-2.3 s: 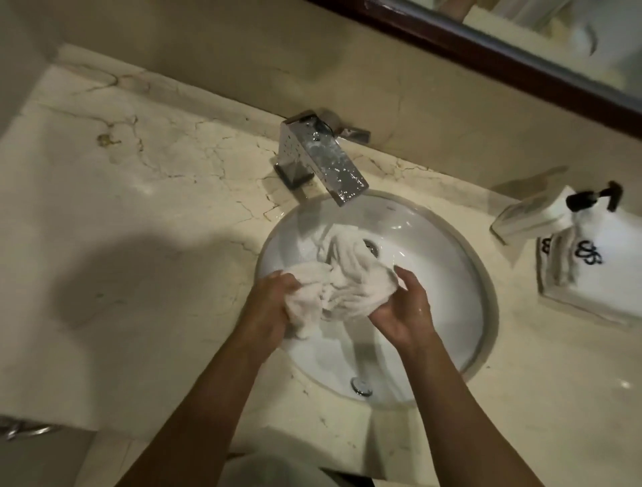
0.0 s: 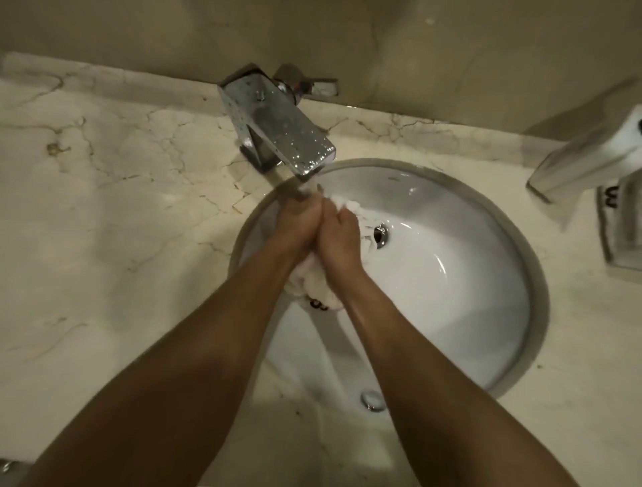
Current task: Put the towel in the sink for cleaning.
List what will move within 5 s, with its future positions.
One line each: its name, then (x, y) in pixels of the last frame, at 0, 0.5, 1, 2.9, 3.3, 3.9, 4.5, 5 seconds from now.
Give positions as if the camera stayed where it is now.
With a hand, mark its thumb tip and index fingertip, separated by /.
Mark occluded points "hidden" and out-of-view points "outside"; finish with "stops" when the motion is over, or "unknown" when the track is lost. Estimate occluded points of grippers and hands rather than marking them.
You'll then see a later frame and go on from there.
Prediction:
white hand towel: hidden (334, 290) (330, 272) (323, 273) (333, 268) (337, 268) (312, 276) (317, 280)

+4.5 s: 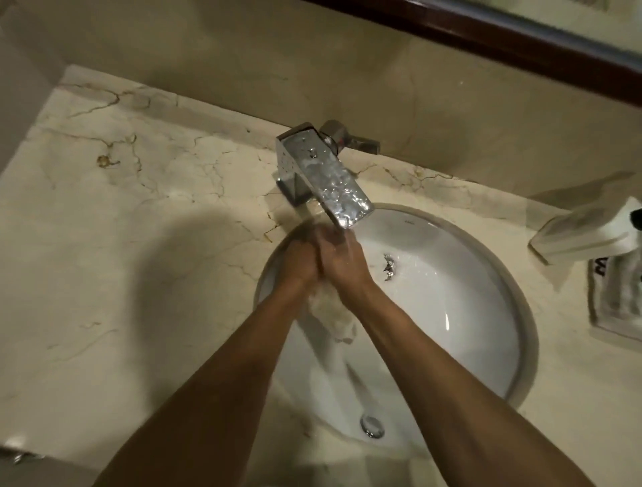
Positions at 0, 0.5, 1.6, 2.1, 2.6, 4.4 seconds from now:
white hand towel: (329, 306) (332, 310) (342, 305) (361, 307) (369, 305) (334, 310)
left hand: (317, 241)/(322, 246) (325, 233)/(330, 246) (295, 296)/(327, 303) (317, 304)/(327, 314) (322, 303)/(341, 310) (334, 249)/(336, 252)
right hand: (319, 221)/(309, 234) (328, 234)/(316, 247) (382, 283)/(357, 281) (402, 283)/(398, 265) (423, 256)/(388, 256) (337, 228)/(325, 242)

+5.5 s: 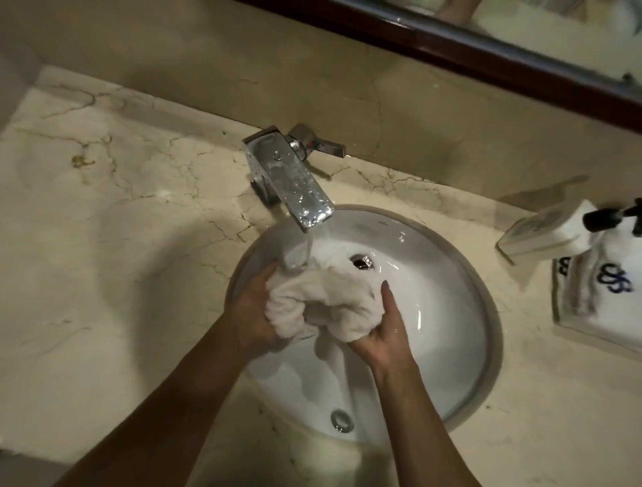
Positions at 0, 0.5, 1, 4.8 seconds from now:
white hand towel: (324, 299) (322, 303) (289, 308) (300, 302)
left hand: (298, 266)/(310, 281) (308, 247)/(318, 254) (293, 243)/(297, 244) (289, 246)/(309, 244)
right hand: (359, 277)/(334, 280) (315, 234)/(310, 239) (298, 239)/(293, 245) (303, 218)/(305, 221)

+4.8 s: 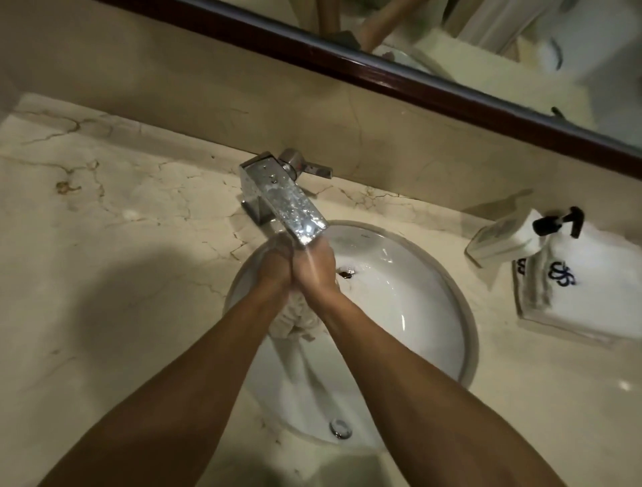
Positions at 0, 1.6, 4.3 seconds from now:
white hand towel: (294, 314) (328, 332) (305, 265)
left hand: (281, 262)/(299, 259) (276, 296)/(271, 287) (292, 267)/(305, 275)
right hand: (294, 234)/(294, 237) (369, 319)/(360, 317) (304, 259)/(292, 264)

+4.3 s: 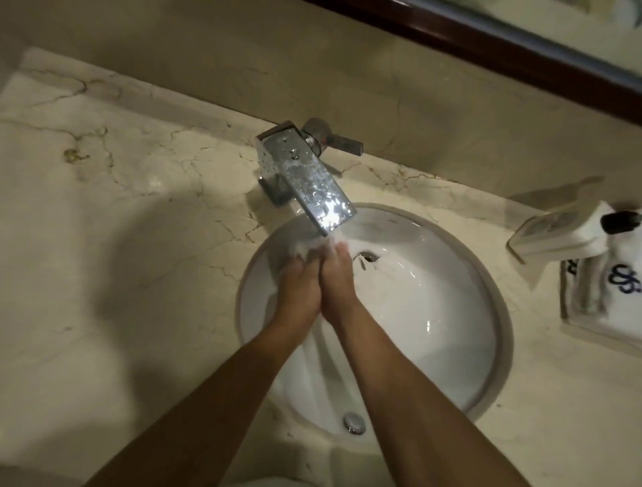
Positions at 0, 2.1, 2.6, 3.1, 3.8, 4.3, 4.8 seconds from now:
white hand towel: (327, 251) (299, 311) (330, 310) (306, 312) (324, 305) (305, 307) (321, 318)
left hand: (313, 254)/(326, 262) (297, 243)/(303, 254) (318, 244)/(330, 258) (297, 237)/(306, 247) (295, 248)/(312, 263) unknown
right hand: (325, 245)/(313, 249) (306, 247)/(295, 259) (335, 236)/(322, 250) (318, 259)/(302, 273) (348, 266)/(314, 288) (316, 231)/(304, 240) (327, 247)/(307, 253)

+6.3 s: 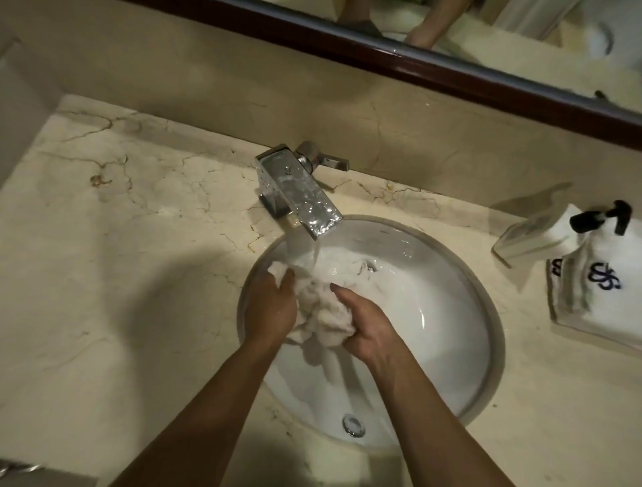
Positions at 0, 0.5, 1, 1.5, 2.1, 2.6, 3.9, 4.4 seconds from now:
white hand towel: (318, 309) (311, 308) (316, 322) (304, 320) (316, 317) (319, 306) (299, 319) (308, 324)
left hand: (288, 269)/(291, 274) (315, 246)/(319, 263) (319, 255)/(320, 262) (295, 243)/(297, 265) (303, 292)/(316, 302) (303, 275)/(316, 291) (300, 249)/(308, 263) (302, 252)/(314, 266)
right hand: (330, 287)/(318, 294) (327, 258)/(317, 276) (325, 250)/(311, 256) (309, 261)/(294, 269) (336, 300)/(319, 311) (350, 269)/(327, 282) (309, 256)/(298, 266) (309, 254)/(300, 268)

